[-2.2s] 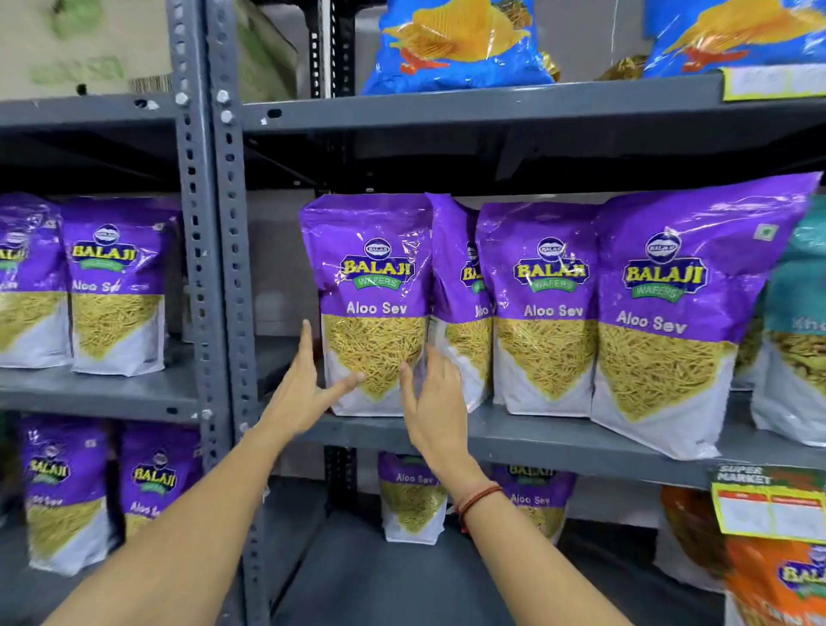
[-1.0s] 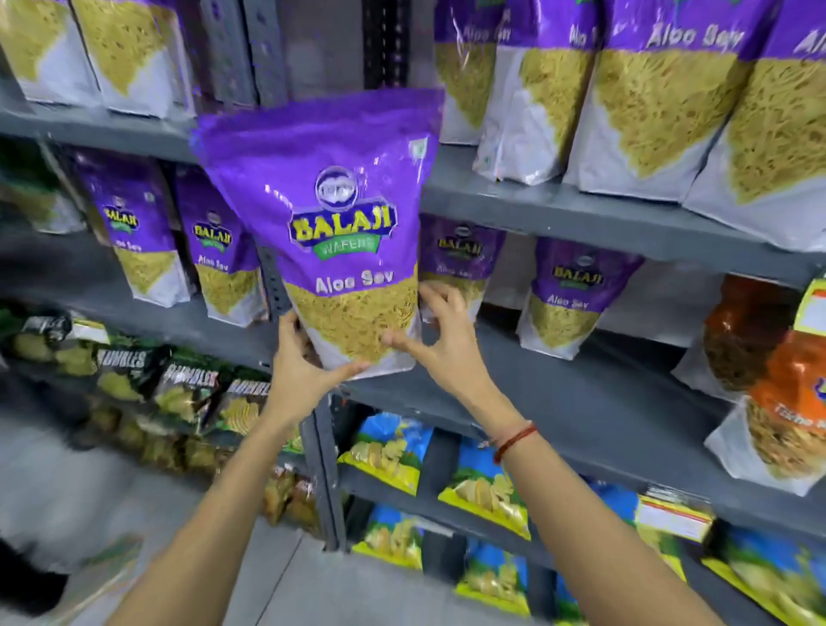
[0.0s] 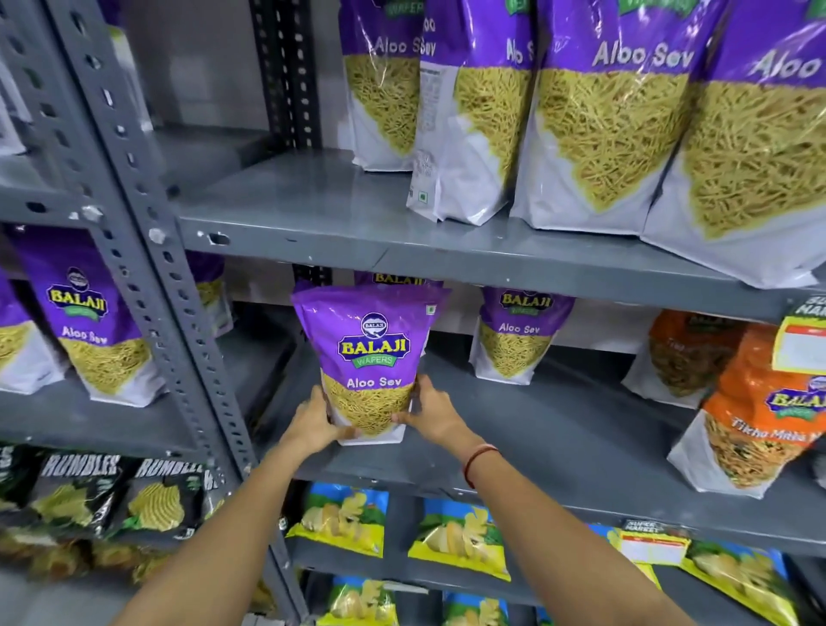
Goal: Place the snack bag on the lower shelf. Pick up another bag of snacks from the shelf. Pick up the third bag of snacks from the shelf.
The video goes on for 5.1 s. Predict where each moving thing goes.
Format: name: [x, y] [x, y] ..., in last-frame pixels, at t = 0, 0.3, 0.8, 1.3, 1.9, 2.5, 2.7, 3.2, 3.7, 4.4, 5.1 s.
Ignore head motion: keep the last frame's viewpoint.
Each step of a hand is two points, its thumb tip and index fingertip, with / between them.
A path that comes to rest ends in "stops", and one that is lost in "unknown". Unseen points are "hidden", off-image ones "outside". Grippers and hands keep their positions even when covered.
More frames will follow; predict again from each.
purple Balaji Aloo Sev bag: [471, 101] [471, 101] [471, 101] [443, 77] [392, 62] [485, 375] [491, 389] [523, 387] [520, 395] stops
purple Balaji Aloo Sev bag: [609, 103] [609, 103] [609, 103] [609, 103] [609, 103] [609, 103] [609, 103] [609, 103] [609, 103] [600, 56] outside
left hand: [365, 436]/[329, 398] [377, 410]/[347, 428] [496, 189]/[422, 91] [494, 158]/[418, 108] [413, 296]/[390, 196] [470, 508]/[457, 426] [480, 491]/[461, 436] [501, 463]/[491, 420] [507, 424]/[493, 400] [587, 206]/[577, 148] [421, 162]/[412, 105]
right hand: [390, 417]/[410, 381] [422, 363]/[429, 344] [568, 140]/[564, 125] [554, 162]/[569, 140] [450, 261]/[480, 164] [489, 510]/[516, 430] [503, 495]/[529, 422] [525, 464]/[544, 406] [575, 410]/[615, 384] [630, 188]/[658, 147] [459, 125]/[483, 108]

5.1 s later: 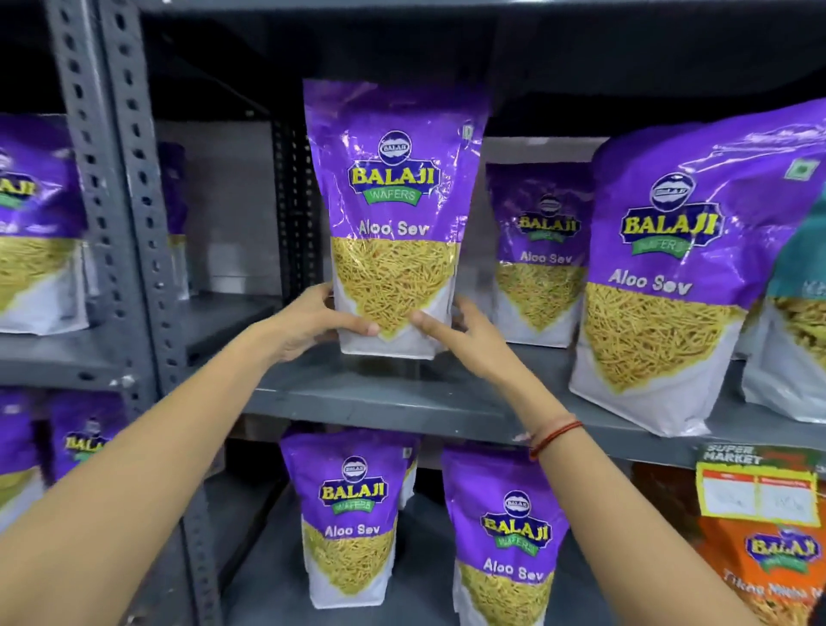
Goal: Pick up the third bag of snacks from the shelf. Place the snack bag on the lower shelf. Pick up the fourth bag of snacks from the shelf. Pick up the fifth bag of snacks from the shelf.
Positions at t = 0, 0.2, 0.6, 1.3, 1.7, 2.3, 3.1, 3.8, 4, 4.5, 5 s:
purple Balaji Aloo Sev bag: [394, 222] [360, 238] [353, 251] [347, 251] [349, 249] [339, 253] stops
purple Balaji Aloo Sev bag: [671, 274] [671, 274] [671, 274] [671, 274] [671, 274] [671, 274] [614, 253] [561, 263] [566, 263] [568, 261] [576, 261]
left hand: [378, 345]/[379, 299] [338, 351]/[347, 311] [314, 372]/[327, 331] [306, 373]/[319, 344] [309, 374]/[319, 344] [469, 314]/[457, 293] [569, 376]/[543, 303] [536, 398]/[521, 349] [537, 399]/[522, 349] [528, 397]/[517, 347] [535, 388]/[531, 347]
right hand: [409, 316]/[434, 296] [376, 327]/[393, 315] [359, 360]/[389, 321] [355, 367]/[390, 324] [350, 374]/[384, 326] [585, 315]/[604, 297] [613, 352]/[645, 342] [582, 383]/[583, 344] [590, 383]/[584, 353] [594, 386]/[585, 355] [598, 385]/[593, 356]

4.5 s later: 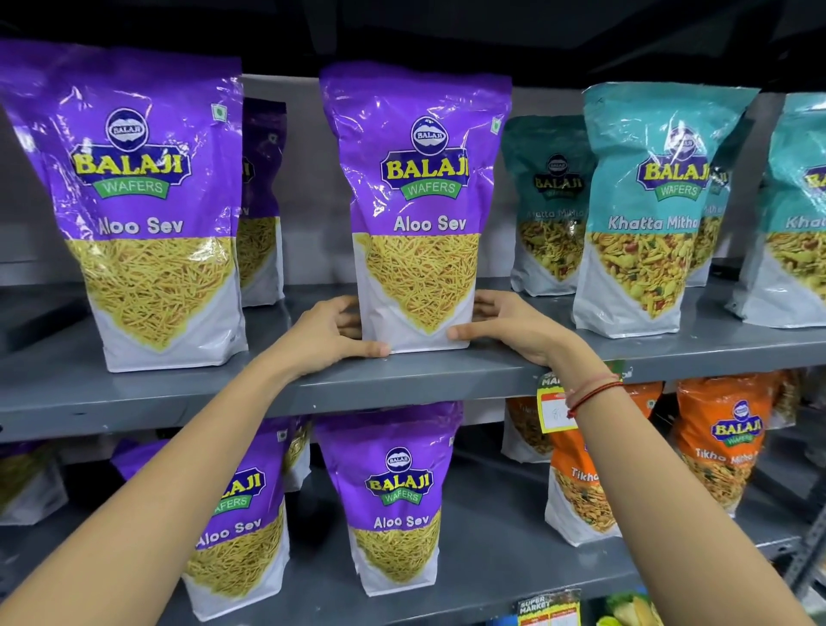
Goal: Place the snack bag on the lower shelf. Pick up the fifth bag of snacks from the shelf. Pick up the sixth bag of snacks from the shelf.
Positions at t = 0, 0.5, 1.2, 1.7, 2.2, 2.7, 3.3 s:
purple Balaji Aloo Sev bag: [394, 498] [394, 498] [394, 498] [393, 489] [402, 482] stops
purple Balaji Aloo Sev bag: [418, 213] [426, 212] [423, 272] stops
left hand: [389, 357]/[379, 308] [395, 347]/[392, 306] [358, 530]/[349, 498] [385, 597]/[362, 534] [385, 580]/[373, 530] [316, 573]/[308, 546] [209, 623]/[196, 572]
right hand: [451, 336]/[445, 307] [456, 334]/[451, 307] [424, 520]/[441, 492] [414, 588]/[431, 513] [419, 572]/[433, 516] [399, 587]/[409, 579] [243, 596]/[276, 526]

